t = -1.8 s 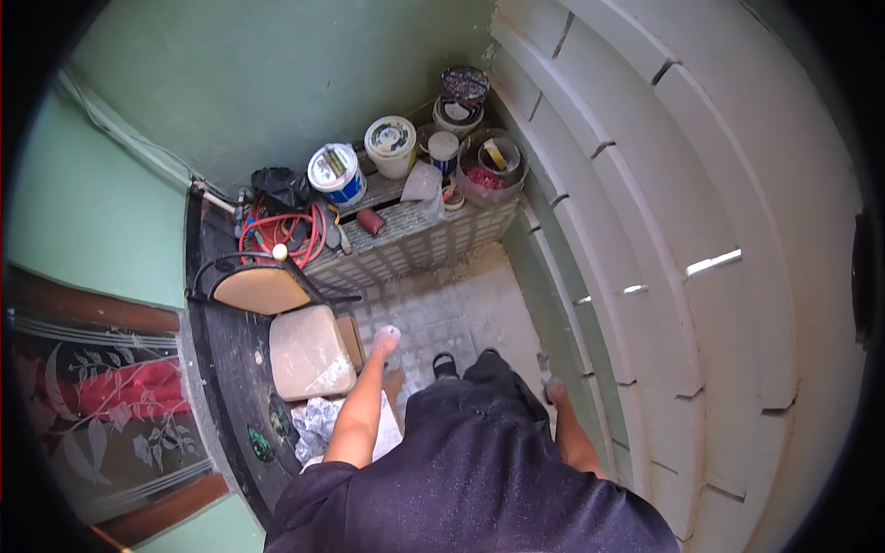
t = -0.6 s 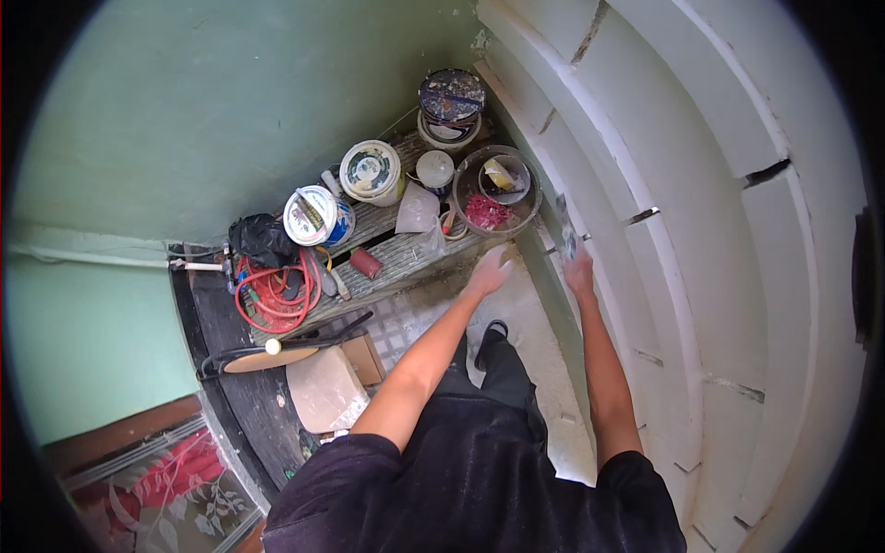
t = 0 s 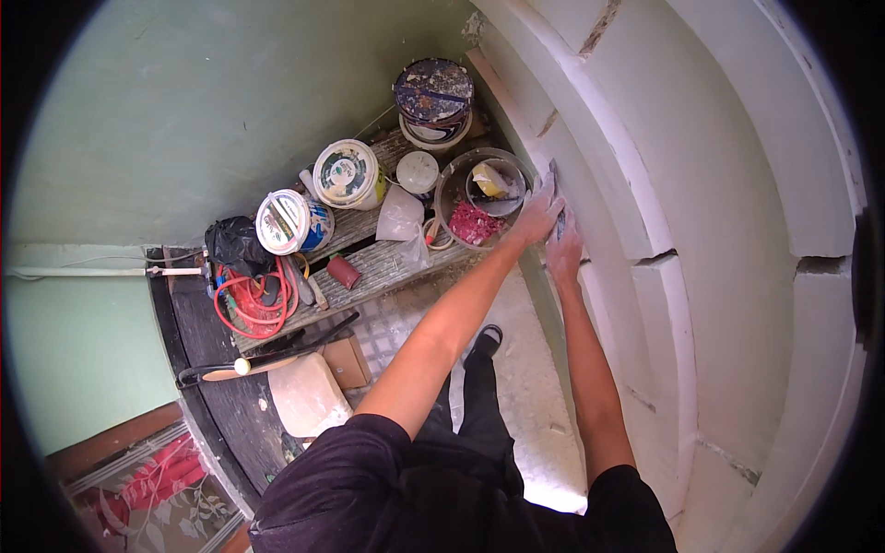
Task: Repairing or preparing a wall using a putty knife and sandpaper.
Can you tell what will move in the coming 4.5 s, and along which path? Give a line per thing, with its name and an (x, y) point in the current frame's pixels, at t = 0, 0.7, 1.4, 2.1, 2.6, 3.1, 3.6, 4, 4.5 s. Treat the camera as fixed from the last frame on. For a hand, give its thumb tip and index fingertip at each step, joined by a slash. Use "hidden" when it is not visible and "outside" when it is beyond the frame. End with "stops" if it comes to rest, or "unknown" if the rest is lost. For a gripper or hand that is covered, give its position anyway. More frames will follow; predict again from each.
metal putty knife: (557, 198) (553, 196) (557, 189) (554, 184) (551, 179) (554, 186) (553, 186) (556, 195) (553, 195)

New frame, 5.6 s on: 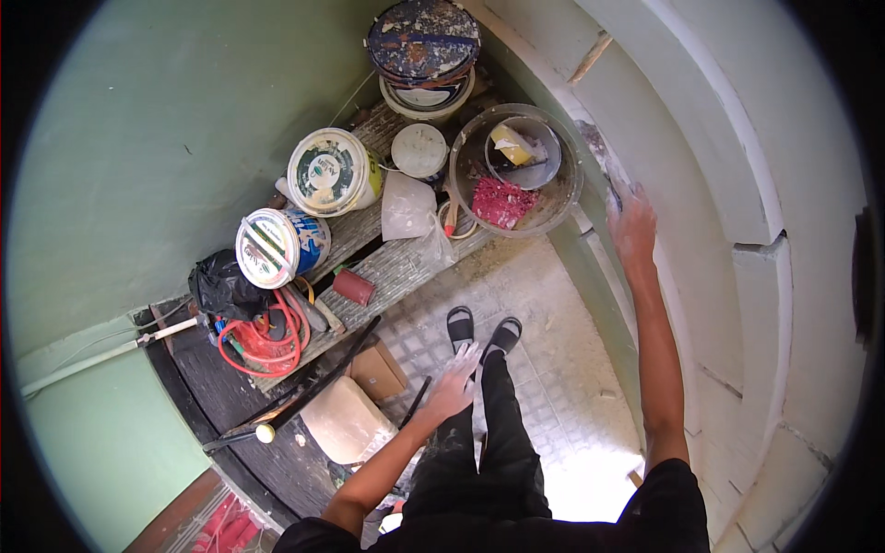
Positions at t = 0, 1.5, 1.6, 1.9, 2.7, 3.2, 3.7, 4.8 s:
metal putty knife: (604, 160) (597, 144) (600, 145) (602, 160) (602, 157) (583, 126) (590, 151) (569, 115)
left hand: (468, 382)/(478, 351) (482, 403)/(489, 372) (477, 402)/(483, 371) (477, 400)/(485, 369) (473, 409)/(478, 378) (474, 404)/(481, 373) (467, 406)/(473, 374) (515, 345)/(512, 313)
right hand: (610, 199)/(611, 169) (605, 183)/(607, 161) (606, 186)/(608, 164) (607, 202)/(610, 175) (610, 187)/(613, 177) (591, 165)/(594, 150) (595, 188)/(597, 164) (580, 148)/(585, 122)

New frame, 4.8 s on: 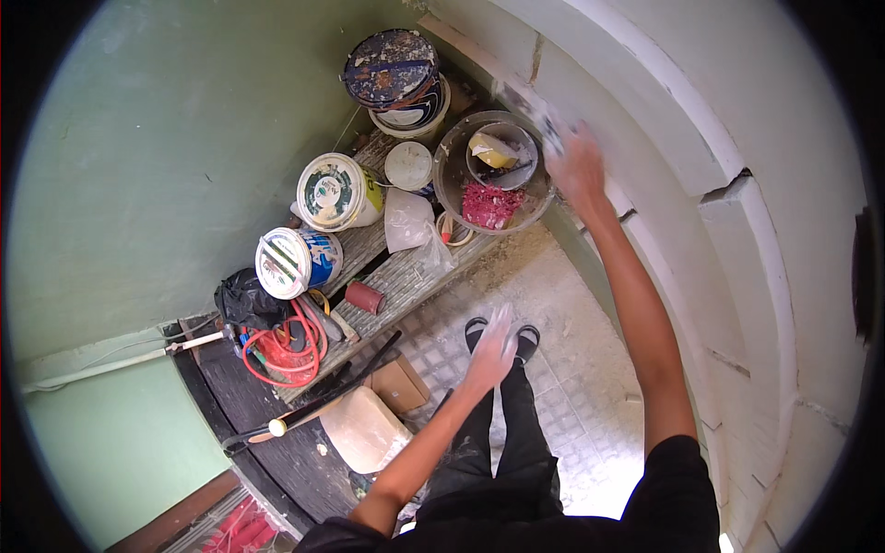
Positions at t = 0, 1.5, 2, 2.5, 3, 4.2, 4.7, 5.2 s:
metal putty knife: (532, 113) (566, 132) (563, 132) (557, 124) (555, 116) (561, 129) (567, 128) (571, 139)
left hand: (511, 341)/(507, 310) (572, 140)/(551, 112) (570, 138)/(549, 110) (567, 134)/(547, 106) (560, 122)/(539, 96) (565, 133)/(547, 104) (565, 130)/(549, 103) (577, 151)/(559, 119)
right hand: (548, 142)/(550, 117) (561, 176)/(573, 146) (559, 176)/(572, 145) (558, 171)/(571, 140) (559, 161)/(568, 129) (559, 165)/(567, 135) (557, 163)/(566, 143) (570, 179)/(582, 152)

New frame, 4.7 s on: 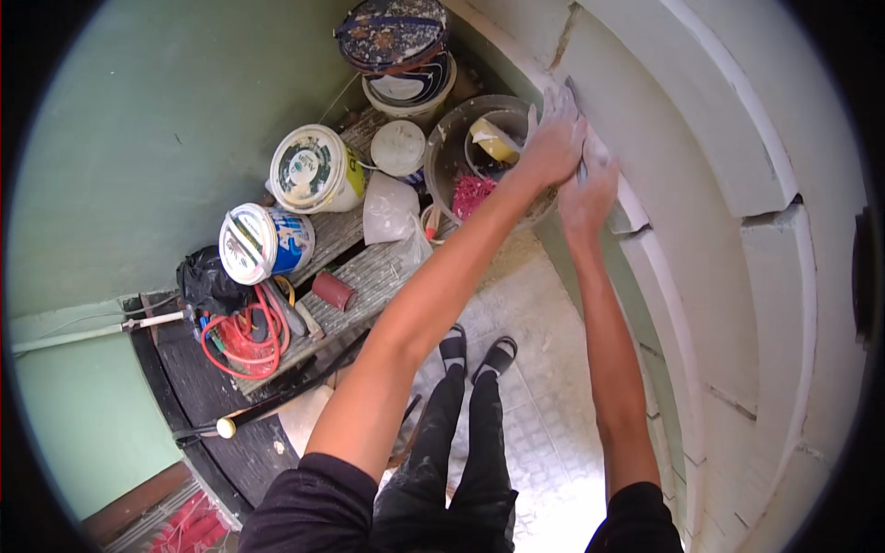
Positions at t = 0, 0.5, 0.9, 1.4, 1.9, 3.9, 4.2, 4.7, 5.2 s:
metal putty knife: (578, 122) (583, 134) (566, 116) (544, 341) (535, 491) (530, 505) (536, 506) (506, 533) (455, 518)
left hand: (576, 124)/(560, 93) (589, 147)/(571, 110) (569, 121)/(552, 91) (484, 324)/(483, 291) (406, 396)/(407, 388) (421, 442)/(422, 438) (450, 416)/(446, 410) (467, 435)/(459, 423) (523, 437)/(516, 427)
right hand: (563, 159)/(574, 138) (576, 179)/(593, 149) (563, 149)/(577, 125) (543, 368)/(553, 346) (532, 497)/(539, 497) (522, 510)/(521, 507) (522, 516)/(522, 511) (493, 540)/(488, 537) (440, 524)/(436, 522)

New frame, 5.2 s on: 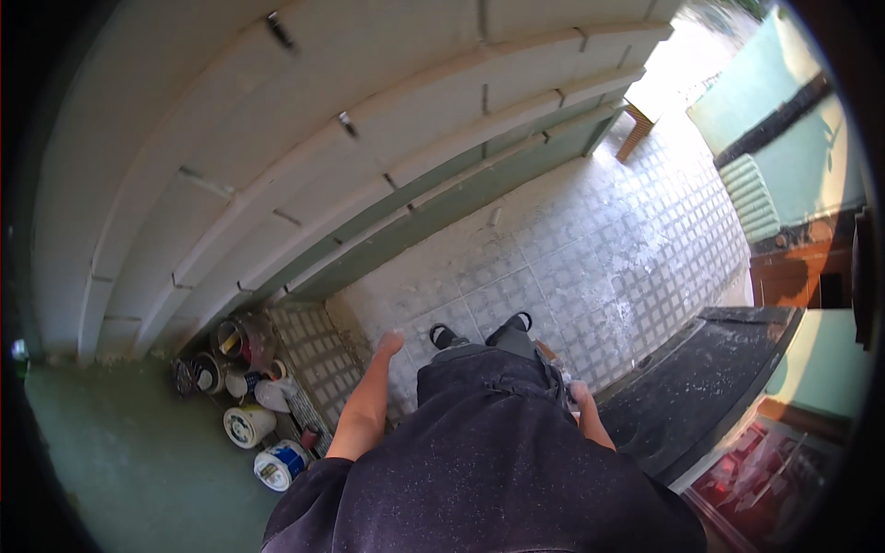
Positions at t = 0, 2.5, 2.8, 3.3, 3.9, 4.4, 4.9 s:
metal putty knife: (557, 371) (619, 188) (591, 160) (516, 137) (465, 125) (443, 134) (442, 137)
left hand: (402, 334)/(402, 337) (550, 307)/(549, 311) (565, 317)/(566, 318) (565, 311)/(565, 313) (471, 119)/(446, 136) (450, 128)/(426, 142) (449, 133)/(426, 144)
right hand: (561, 387)/(563, 390) (620, 198)/(624, 198) (596, 162)/(599, 165) (534, 139)/(524, 133) (488, 130)/(471, 120) (470, 141)/(454, 133) (468, 147)/(452, 137)

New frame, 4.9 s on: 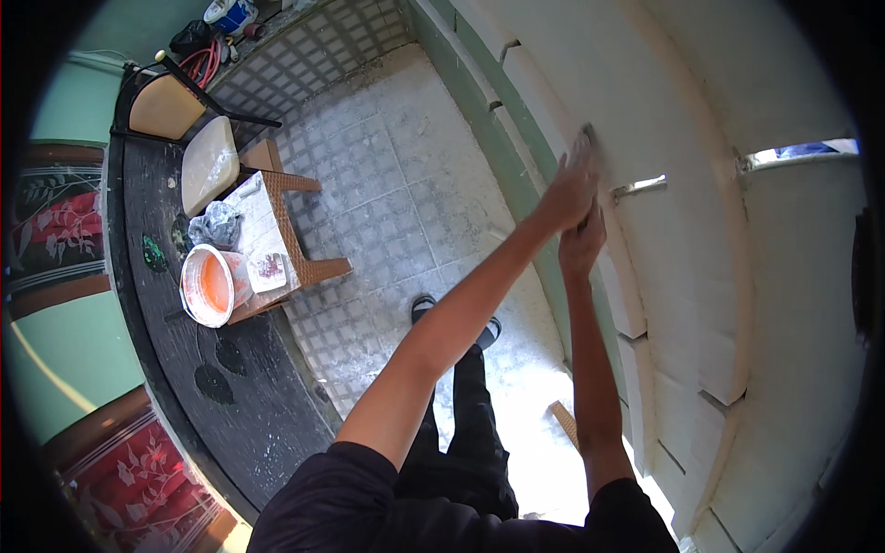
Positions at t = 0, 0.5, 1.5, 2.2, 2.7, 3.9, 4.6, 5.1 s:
metal putty knife: (590, 163) (579, 149) (568, 124) (561, 108) (561, 112) (566, 122) (529, 408) (533, 391)
left hand: (595, 176)/(579, 138) (586, 158)/(571, 123) unknown
right hand: (571, 203)/(590, 180) (567, 189)/(587, 165) (554, 167)/(573, 144) (543, 146)/(564, 126) (543, 144)/(563, 123) (556, 140)/(569, 118) (514, 402)/(517, 399) (525, 401)/(529, 401)

